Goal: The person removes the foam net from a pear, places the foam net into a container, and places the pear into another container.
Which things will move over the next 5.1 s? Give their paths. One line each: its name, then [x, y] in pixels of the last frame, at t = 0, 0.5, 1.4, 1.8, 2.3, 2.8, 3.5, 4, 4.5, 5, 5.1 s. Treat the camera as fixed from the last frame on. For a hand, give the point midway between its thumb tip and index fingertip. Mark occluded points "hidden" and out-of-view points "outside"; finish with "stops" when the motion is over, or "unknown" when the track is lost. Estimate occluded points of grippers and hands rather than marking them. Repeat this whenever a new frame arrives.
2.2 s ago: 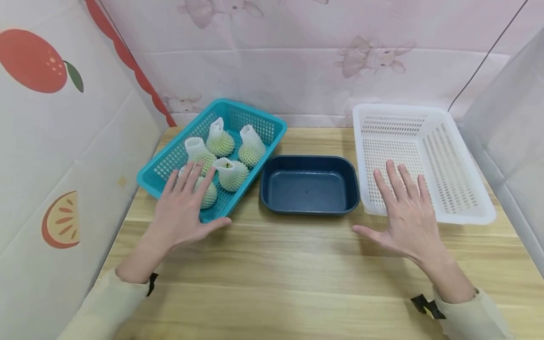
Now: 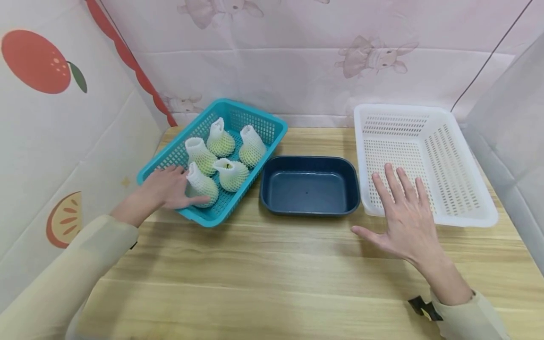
green pear: [205, 190] [209, 189] [213, 188] [212, 188] [205, 183] [200, 182] [215, 184] [237, 197] [267, 216] [287, 233] [289, 236]
white foam net: [202, 185] [208, 184] [214, 185] [214, 184] [207, 179] [202, 176] [214, 180] [236, 193] [267, 213] [288, 230] [289, 232]
left hand: [196, 185] [203, 188] [210, 188] [207, 187] [200, 183] [194, 181] [210, 182] [232, 193] [262, 214] [282, 232] [284, 235]

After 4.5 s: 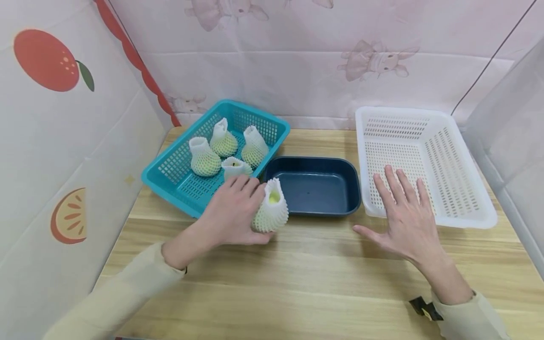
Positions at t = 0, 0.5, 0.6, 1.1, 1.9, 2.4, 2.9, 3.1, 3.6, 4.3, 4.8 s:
green pear: [271, 212] [289, 230] [291, 232] [297, 243] [301, 249] [301, 248] [301, 247] [300, 245] [302, 241] [302, 227] [305, 225]
white foam net: [272, 208] [290, 226] [292, 229] [297, 240] [302, 246] [301, 245] [301, 244] [301, 242] [302, 239] [300, 225] [303, 223]
left hand: [265, 213] [284, 231] [286, 233] [293, 243] [297, 248] [295, 247] [296, 245] [296, 243] [296, 241] [298, 228] [300, 226]
right hand: [361, 200] [360, 203] [359, 203] [358, 205] [357, 205] [356, 206] [356, 206] [356, 206] [350, 210] [337, 219] [321, 225]

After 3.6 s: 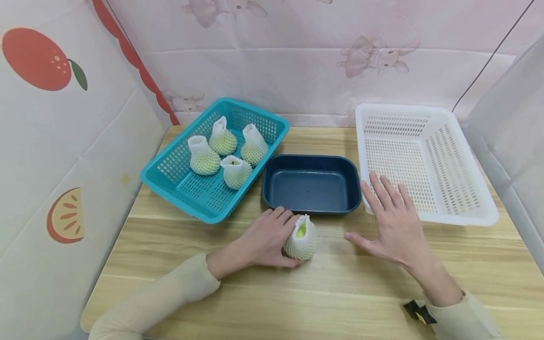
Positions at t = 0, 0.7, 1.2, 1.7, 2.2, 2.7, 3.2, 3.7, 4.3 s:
green pear: [302, 240] [302, 226] [305, 224] [312, 219] [315, 219] [318, 218] [320, 218] [318, 219] [315, 221]
white foam net: [302, 238] [300, 224] [303, 222] [307, 217] [309, 216] [309, 216] [309, 218] stops
left hand: [296, 240] [298, 227] [300, 225] [308, 221] [312, 221] [303, 219] [304, 219] [308, 220] [310, 220]
right hand: [350, 208] [337, 218] [321, 224] [312, 222] [313, 220] [316, 220] [316, 221] [315, 222] [313, 226]

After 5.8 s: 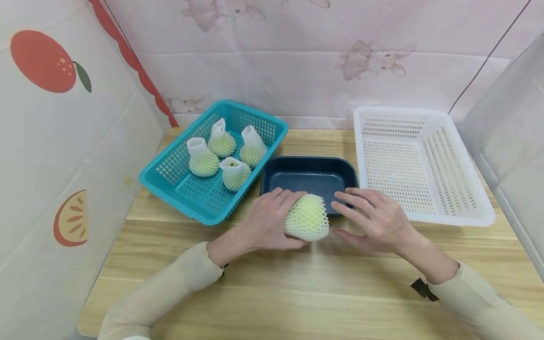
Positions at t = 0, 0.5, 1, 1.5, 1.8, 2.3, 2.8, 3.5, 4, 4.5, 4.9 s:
green pear: [307, 218] [306, 217] [306, 218] [307, 218] [308, 219] [310, 219] [315, 220] [325, 219] [336, 211] [351, 208] [359, 205]
white foam net: [306, 218] [305, 217] [305, 218] [306, 218] [307, 219] [309, 219] [310, 220] [311, 218] [310, 211] [306, 202] [310, 189]
left hand: [304, 218] [303, 217] [303, 217] [304, 218] [305, 219] [307, 219] [308, 221] [305, 220] [300, 211] [295, 203] [297, 190]
right hand: [328, 217] [322, 219] [321, 218] [320, 218] [318, 218] [315, 220] [319, 220] [325, 219] [338, 212] [355, 208] [363, 204]

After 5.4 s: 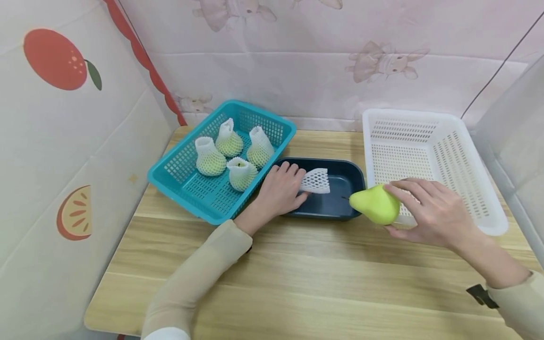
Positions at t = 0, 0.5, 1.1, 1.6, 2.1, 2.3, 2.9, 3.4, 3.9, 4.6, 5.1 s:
green pear: [377, 204] [380, 203] [395, 186] [406, 171] [410, 161] [408, 156] [403, 150] stops
left hand: [301, 182] [300, 180] [304, 186] [302, 198] unknown
right hand: [382, 205] [384, 202] [398, 185] [408, 172] [411, 161] [409, 157] [403, 154] [400, 154] [401, 156] [401, 156] [407, 145]

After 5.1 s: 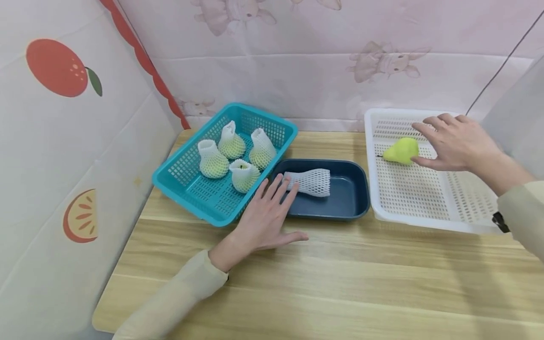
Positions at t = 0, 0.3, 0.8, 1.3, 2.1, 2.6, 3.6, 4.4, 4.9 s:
left hand: [299, 210] [295, 210] [278, 199] [258, 180] [236, 169] [235, 171] [242, 178] stops
right hand: [410, 144] [411, 145] [406, 165] [396, 185] [382, 199] [379, 200] [375, 203] [375, 202] unknown

